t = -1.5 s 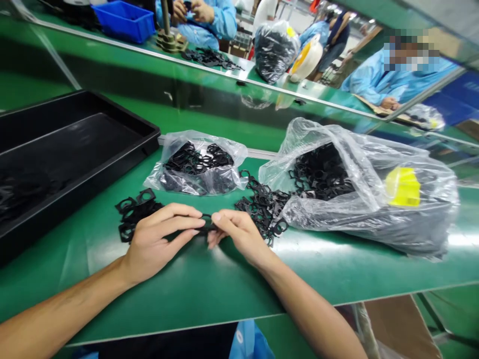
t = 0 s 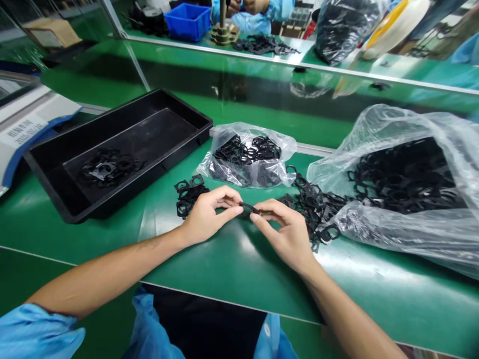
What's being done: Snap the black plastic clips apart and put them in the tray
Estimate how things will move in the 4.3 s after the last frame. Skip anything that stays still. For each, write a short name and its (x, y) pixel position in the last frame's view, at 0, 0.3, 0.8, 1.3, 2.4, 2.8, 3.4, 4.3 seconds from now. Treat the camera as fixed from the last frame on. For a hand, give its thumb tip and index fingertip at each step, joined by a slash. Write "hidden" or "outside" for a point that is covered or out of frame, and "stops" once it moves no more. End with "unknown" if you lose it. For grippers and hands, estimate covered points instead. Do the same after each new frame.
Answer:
black plastic clip: (249, 208) (248, 209) (248, 211) (249, 214) (248, 210) (247, 213) (251, 220) (251, 216)
left hand: (243, 209)/(240, 205) (245, 209)/(241, 205) (246, 210)/(241, 206) (247, 216)/(245, 211) (245, 208)/(241, 205) (244, 211)/(244, 201) (251, 220)/(249, 220) (251, 218)/(244, 211)

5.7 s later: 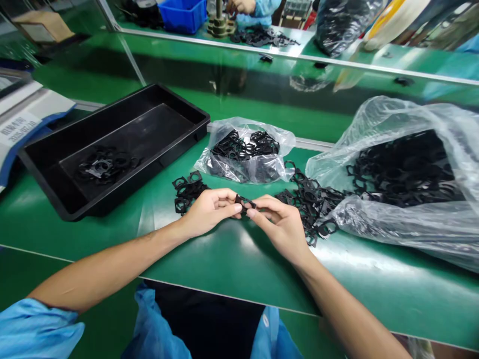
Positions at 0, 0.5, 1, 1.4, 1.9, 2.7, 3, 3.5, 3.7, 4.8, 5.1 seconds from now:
black plastic clip: (245, 205) (247, 207) (247, 209) (247, 210) (244, 213) (246, 209) (247, 216) (250, 221) (249, 216) stops
left hand: (247, 205)/(241, 205) (248, 206)/(238, 211) (247, 207)/(238, 213) (246, 207)/(242, 207) (244, 219)/(242, 213) (246, 209)/(241, 205) (248, 215)/(245, 216) (251, 221)/(248, 221) (250, 215)/(244, 213) (240, 213)/(246, 215) (238, 212)/(245, 216)
right hand: (246, 210)/(245, 208) (248, 208)/(251, 217) (250, 210)/(249, 219) (248, 208)/(251, 219) (245, 212)/(243, 221) (248, 206)/(247, 211) (252, 216)/(252, 218) (257, 219)/(255, 224) (253, 215)/(253, 222) (242, 222)/(245, 228) (239, 221)/(243, 229)

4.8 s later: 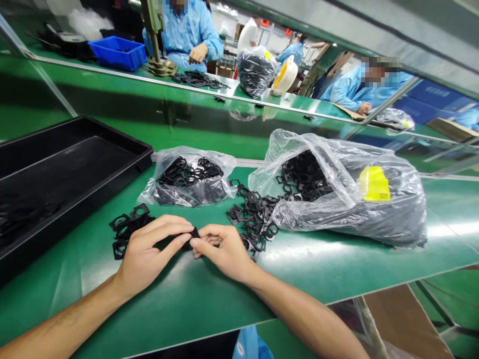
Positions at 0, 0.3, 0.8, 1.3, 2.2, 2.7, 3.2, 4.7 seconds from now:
black plastic clip: (194, 235) (192, 236) (190, 231) (191, 231) (195, 232) (195, 231) (195, 233) (194, 246)
left hand: (187, 234)/(193, 234) (185, 233)/(192, 235) (186, 230)/(188, 232) (189, 228)/(191, 227) (184, 235)/(193, 233) (188, 234)/(193, 230) (188, 236)/(192, 233) (188, 244)/(189, 252)
right hand: (186, 242)/(194, 247) (184, 242)/(193, 248) (187, 235)/(193, 245) (191, 235)/(189, 241) (190, 235)/(202, 238) (196, 234)/(194, 232) (198, 234)/(195, 230) (200, 239)/(193, 235)

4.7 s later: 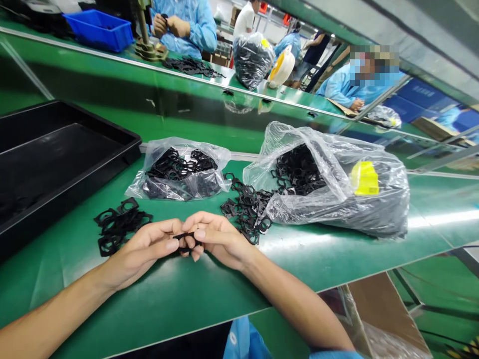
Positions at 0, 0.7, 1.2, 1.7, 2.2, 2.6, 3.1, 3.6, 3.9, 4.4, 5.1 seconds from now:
black plastic clip: (186, 240) (188, 220) hidden hidden hidden hidden hidden hidden hidden hidden hidden
black plastic clip frame: hidden hidden hidden (229, 202) (214, 219) (196, 238) (196, 236) (188, 236) (187, 238) (191, 220) (188, 213)
small black plastic ring piece: hidden hidden hidden hidden (138, 220) (191, 204) (191, 218) (184, 215) stops
left hand: (180, 239)/(182, 247) (188, 222)/(188, 219) outside (118, 218)/(127, 211) (141, 222)/(142, 219) (184, 214)/(188, 210) (181, 225)/(191, 222) (182, 221)/(187, 214) (182, 221)/(188, 202) (178, 219)/(187, 205) (184, 220)/(187, 203)
right hand: (193, 234)/(186, 230) (186, 222)/(188, 218) (226, 194)/(222, 192) (229, 199)/(227, 207) (209, 213)/(206, 218) (200, 234)/(186, 231) (192, 232)/(185, 227) (195, 234)/(186, 233) (194, 234)/(189, 237) (195, 222)/(195, 220) (190, 214)/(198, 214)

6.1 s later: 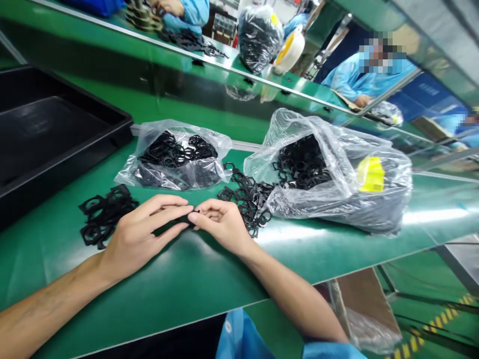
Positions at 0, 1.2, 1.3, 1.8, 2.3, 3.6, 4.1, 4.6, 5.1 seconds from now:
black plastic clip frame: (192, 217) (188, 214) (187, 214) (187, 215) (187, 215) (190, 208) stops
small black plastic ring piece: (189, 218) (185, 214) (185, 214) (185, 214) (186, 215) (187, 209) stops
left hand: (183, 220)/(192, 212) (183, 211)/(177, 209) (181, 212)/(176, 209) (180, 212)/(175, 210) (181, 212)/(178, 211) (179, 214)/(183, 210) (179, 215)/(185, 214) stops
right hand: (184, 217)/(194, 218) (188, 217)/(193, 221) (188, 216)/(193, 221) (185, 221)/(190, 223) (191, 213)/(194, 219) (199, 204)/(190, 203) stops

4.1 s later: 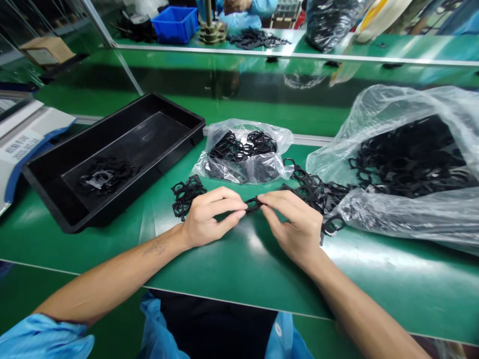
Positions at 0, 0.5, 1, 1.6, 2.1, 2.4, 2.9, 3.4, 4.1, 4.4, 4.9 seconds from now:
left hand: (243, 210)/(248, 210) (243, 212)/(248, 213) (244, 212)/(249, 211) (250, 208)/(243, 205) (248, 203)/(241, 201) (243, 192)/(243, 197) (247, 201)/(240, 201) (243, 205)/(249, 194) (247, 203)/(244, 201) (245, 195)/(245, 194) (246, 205)/(240, 201)
right hand: (264, 202)/(253, 200) (263, 203)/(251, 200) (263, 202)/(254, 202) (256, 209)/(260, 213) (252, 207)/(257, 210) (255, 201)/(257, 201) (254, 202)/(255, 202) (255, 201)/(258, 198) (250, 209)/(252, 203) (258, 206)/(247, 204) (248, 208)/(246, 210)

